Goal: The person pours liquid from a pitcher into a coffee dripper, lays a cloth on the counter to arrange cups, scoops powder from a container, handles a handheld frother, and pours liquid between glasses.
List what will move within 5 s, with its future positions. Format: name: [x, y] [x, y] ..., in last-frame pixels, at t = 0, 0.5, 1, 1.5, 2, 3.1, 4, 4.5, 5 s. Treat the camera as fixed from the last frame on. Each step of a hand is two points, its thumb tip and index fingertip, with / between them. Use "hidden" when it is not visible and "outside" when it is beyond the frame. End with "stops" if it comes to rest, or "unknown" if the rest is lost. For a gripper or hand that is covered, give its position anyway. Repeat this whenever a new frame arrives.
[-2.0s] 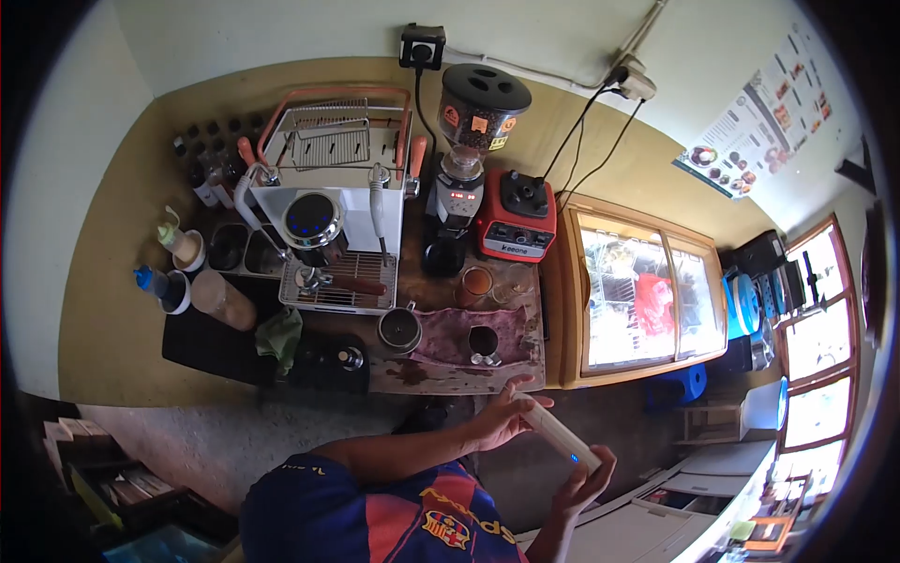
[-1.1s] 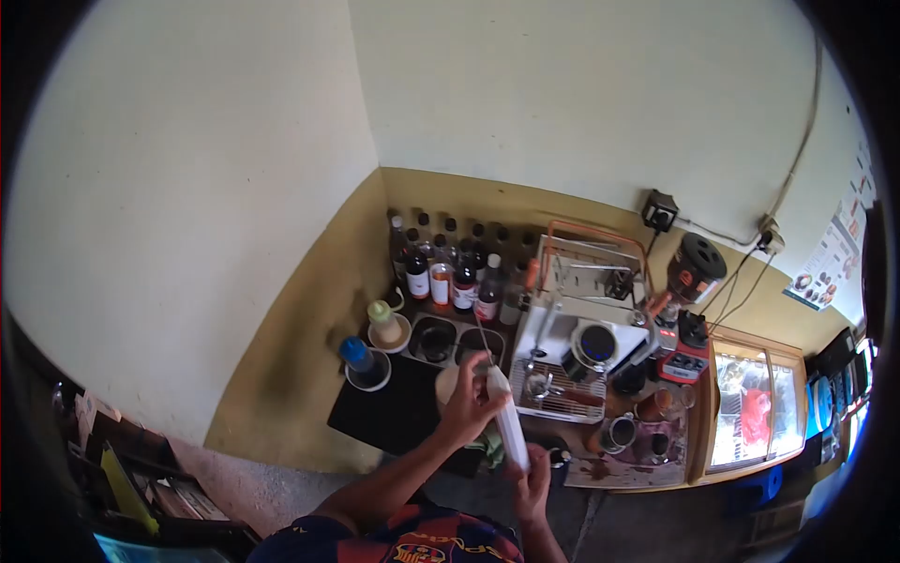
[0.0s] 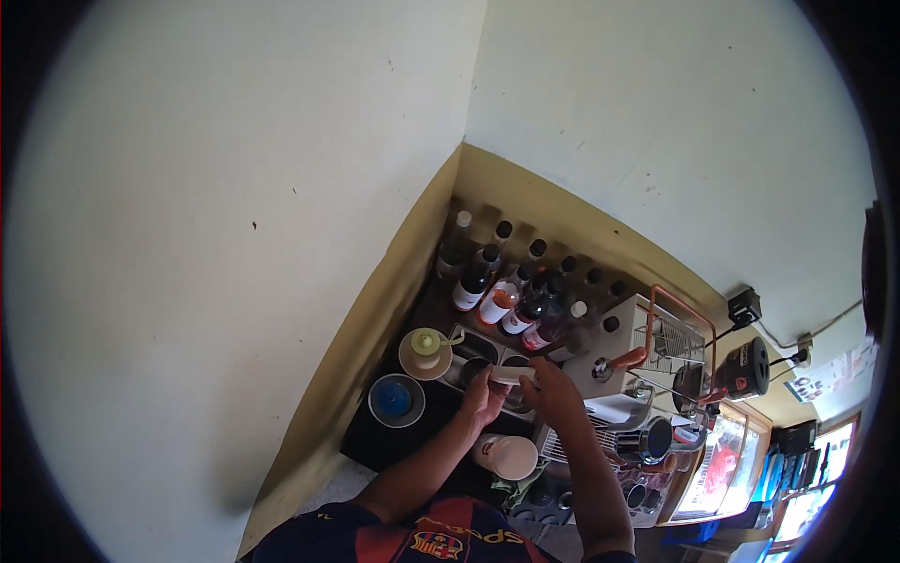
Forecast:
white handheld frother: [512, 374] [506, 370] [502, 367] [501, 366] [510, 365] [574, 413] [559, 395] [496, 314] [448, 284]
left hand: [488, 365]/[495, 366] [483, 368]/[491, 368] [482, 364]/[489, 366] [480, 365]/[488, 365] [486, 365]/[492, 366] [539, 387]/[524, 373] [546, 368]/[513, 330] [497, 297]/[485, 245] [451, 276]/[450, 261]
right hand: [524, 381]/[533, 365] [515, 369]/[523, 353] [510, 364]/[516, 348] [506, 362]/[514, 347] [518, 359]/[525, 342] [604, 441]/[615, 424] [585, 434]/[591, 416] [533, 373]/[538, 352] [600, 408]/[597, 397]

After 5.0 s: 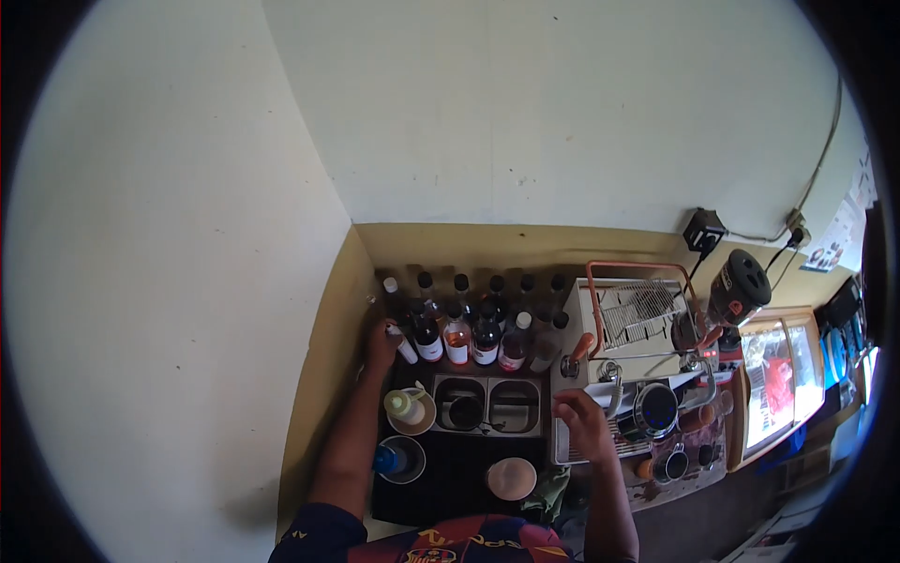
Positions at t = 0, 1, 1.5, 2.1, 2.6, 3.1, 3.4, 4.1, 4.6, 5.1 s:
left hand: [402, 338]/[396, 325] [378, 356]/[356, 336] [430, 464]/[432, 458] [680, 506]/[681, 487] [679, 484]/[681, 443] [665, 488]/[661, 455] [662, 479]/[652, 454] [655, 475]/[648, 454] stops
right hand: [557, 410]/[555, 399] [534, 509]/[546, 492] [549, 542]/[545, 542] [697, 467]/[709, 456] [698, 469]/[701, 466] [684, 482]/[709, 444] [666, 482]/[680, 446] [670, 482]/[684, 448] [667, 485]/[682, 449] [671, 485]/[692, 445]

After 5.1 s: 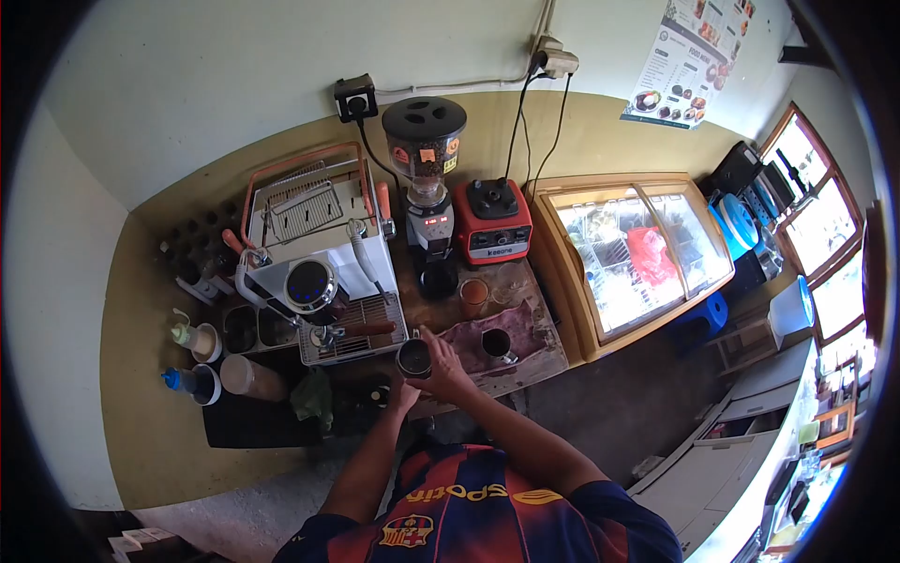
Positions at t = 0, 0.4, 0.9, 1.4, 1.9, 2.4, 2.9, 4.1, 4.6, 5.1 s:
wide steel pitcher: [415, 358] [417, 358] [417, 358] [417, 358] [413, 360] [410, 359] [416, 362] [459, 336] [463, 350] [461, 351]
clear empty glass: [506, 287] [506, 287] [506, 287] [506, 287] [506, 287] [506, 287] [511, 283] [551, 371] [577, 373] [552, 403]
left hand: [429, 372]/[415, 349] [433, 384]/[411, 360] [433, 392]/[407, 373] [427, 390]/[393, 375] [436, 382]/[404, 358] [426, 382]/[416, 374] [437, 373]/[421, 358] [476, 348]/[447, 317] [480, 365]/[457, 348] [440, 363]/[408, 349]
right hand: [413, 380]/[426, 329] [502, 346]/[522, 333] [509, 344]/[511, 350] [509, 352]/[514, 366] [526, 347]/[532, 345] [417, 384]/[428, 324] [506, 291]/[530, 256] [555, 389]/[564, 344] [574, 393]/[596, 348] [548, 423]/[558, 381]

